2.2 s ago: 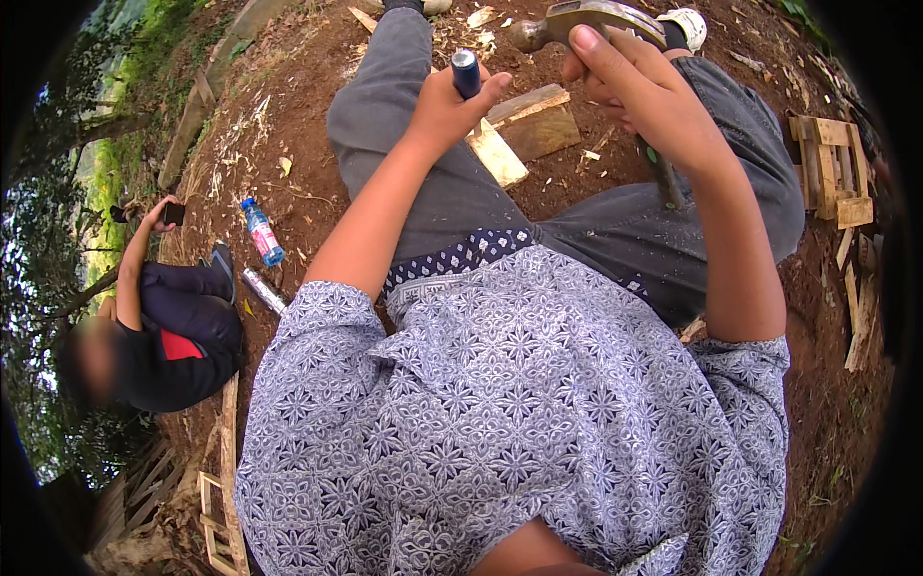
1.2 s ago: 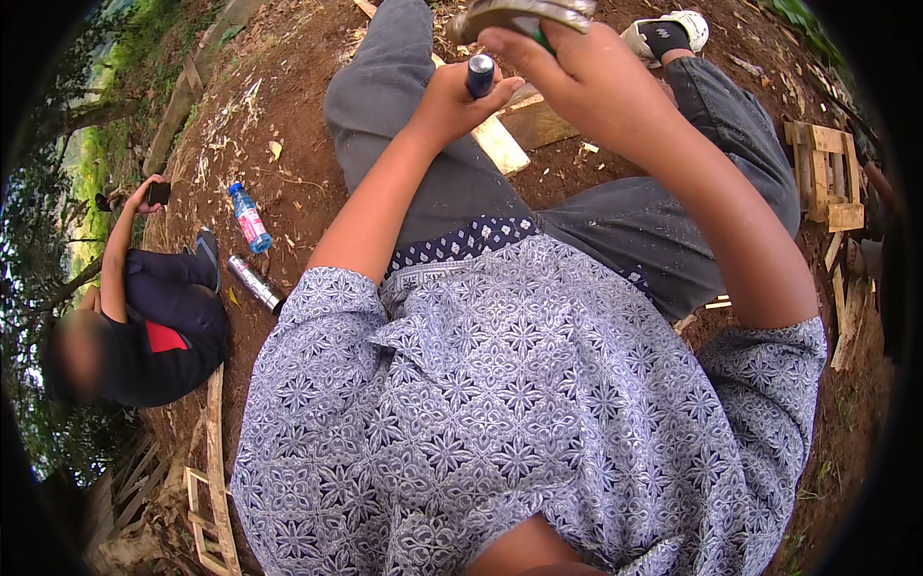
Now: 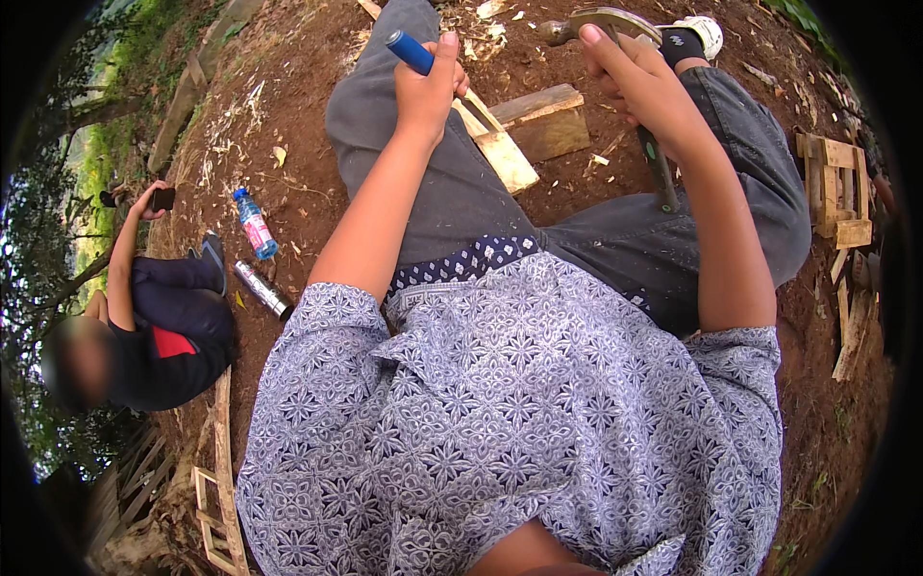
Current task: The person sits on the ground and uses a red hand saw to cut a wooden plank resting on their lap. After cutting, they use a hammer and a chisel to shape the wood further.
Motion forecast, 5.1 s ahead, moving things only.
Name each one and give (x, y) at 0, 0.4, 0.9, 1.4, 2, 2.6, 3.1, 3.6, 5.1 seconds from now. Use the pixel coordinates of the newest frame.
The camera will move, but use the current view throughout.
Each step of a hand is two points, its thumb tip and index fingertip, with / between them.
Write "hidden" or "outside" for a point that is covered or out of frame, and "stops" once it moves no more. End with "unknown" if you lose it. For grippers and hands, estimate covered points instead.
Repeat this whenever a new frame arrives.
blue-handled chisel: (424, 62) (473, 81) (483, 89) (491, 97) (492, 88) (472, 79) (422, 79) (470, 80) (474, 79)
claw hammer with green and black handle: (627, 86) (632, 91) (634, 93) (626, 96) (574, 75) (553, 14) (611, 82) (619, 99) (573, 14)
left hand: (454, 37)/(451, 67) (512, 66)/(490, 94) (528, 84)/(500, 103) (540, 97)/(511, 107) (534, 90)/(510, 96) (515, 74)/(494, 88) (412, 33)/(425, 65) (510, 68)/(489, 89) (516, 75)/(502, 85)
right hand: (581, 34)/(601, 75) (592, 38)/(601, 80) (590, 43)/(607, 89) (583, 47)/(598, 89) (520, 66)/(540, 60) (502, 23)/(544, 50) (560, 17)/(572, 61) (570, 25)/(565, 61) (503, 16)/(527, 37)

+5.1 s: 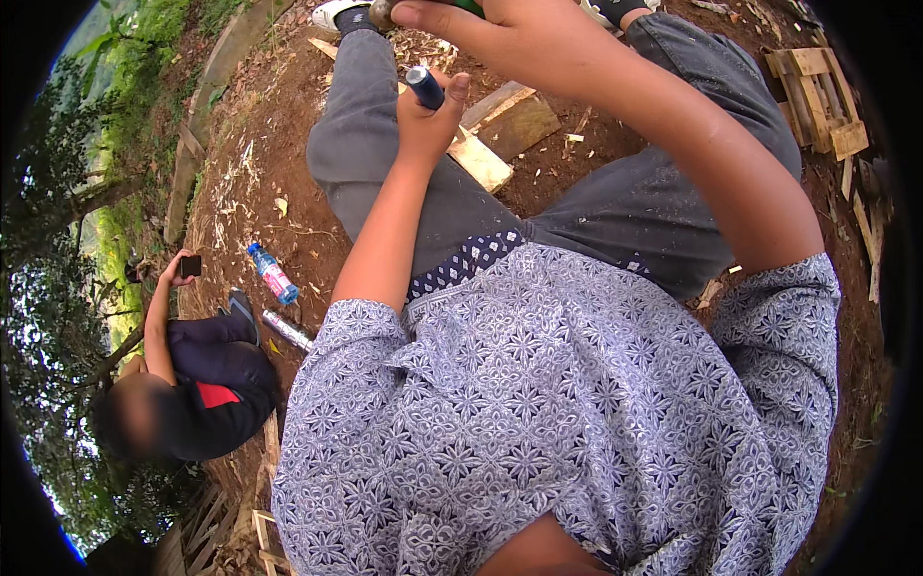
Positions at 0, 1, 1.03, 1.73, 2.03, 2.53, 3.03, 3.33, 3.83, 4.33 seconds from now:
blue-handled chisel: (430, 95) (431, 87) (432, 87) (456, 92) (432, 84) (430, 99) (432, 103) (435, 97) (434, 93) (443, 84)
claw hammer with green and black handle: (473, 9) (577, 66) (578, 66) (586, 30) (576, 27) (572, 61) (575, 68) (580, 69) (585, 76) (583, 85)
left hand: (466, 80)/(458, 93) (462, 68)/(449, 90) (464, 70)/(451, 91) (493, 79)/(474, 102) (467, 65)/(451, 94) (453, 73)/(444, 96) (457, 73)/(454, 103) (463, 69)/(458, 102) (464, 68)/(457, 97) (470, 67)/(461, 92)
right hand: (405, 36)/(445, 44) outside/(521, 43) outside/(519, 44) outside/(508, 24) (505, 31)/(517, 47) (513, 29)/(498, 22) (524, 29)/(508, 38) (528, 19)/(539, 47) (538, 24)/(528, 42) (533, 21)/(517, 21)

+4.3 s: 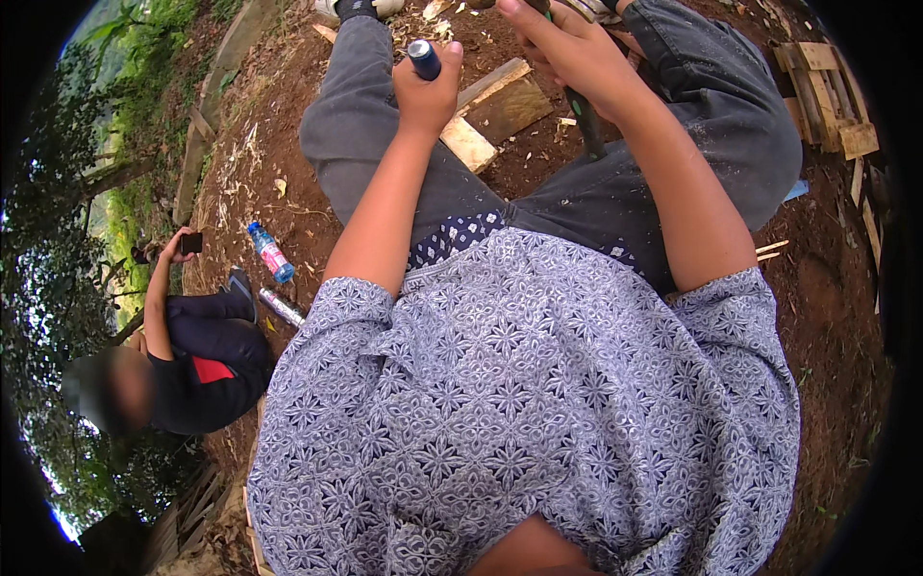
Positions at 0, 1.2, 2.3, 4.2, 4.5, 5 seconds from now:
blue-handled chisel: (428, 66) (433, 69) (411, 67) (396, 57) (367, 71) (418, 63)
claw hammer with green and black handle: (560, 60) (434, 12) (578, 72) (590, 65) (550, 37) (580, 55)
left hand: (455, 49)/(446, 75) (460, 56)/(450, 78) (441, 50)/(431, 78) (424, 44)/(415, 67) (381, 45)/(379, 67) (448, 47)/(436, 74)
right hand: outside (383, 23)/(450, 22) outside/(509, 35) (420, 21)/(462, 22) (469, 15)/(495, 39) (475, 5)/(495, 34)

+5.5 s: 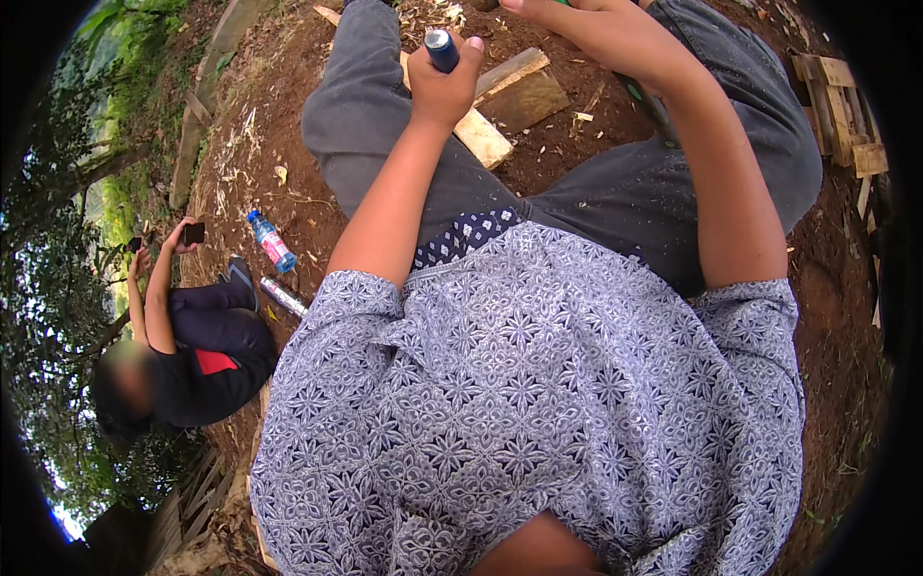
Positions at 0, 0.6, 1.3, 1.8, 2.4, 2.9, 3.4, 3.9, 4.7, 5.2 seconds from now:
blue-handled chisel: (446, 58) (450, 59) (377, 55) (422, 44) (450, 48) (425, 43) (381, 45) (427, 54) (397, 49) (436, 60)
claw hammer with green and black handle: (613, 60) (599, 51) (581, 40) (597, 51) outside (477, 21) (585, 43) (582, 45) (578, 51) (570, 52)
left hand: (477, 44)/(459, 73) (479, 51)/(471, 67) (393, 28)/(390, 50) (453, 28)/(441, 56) (481, 41)/(471, 61) (451, 28)/(440, 54) (399, 25)/(397, 49) (456, 39)/(440, 69) (424, 23)/(417, 52) (470, 50)/(458, 75)
right hand: outside/(498, 6) (410, 4)/outside outside outside/(515, 9) outside (458, 45)/(491, 24) outside/(530, 12) outside/(517, 21) outside/(518, 24) outside/(500, 28)

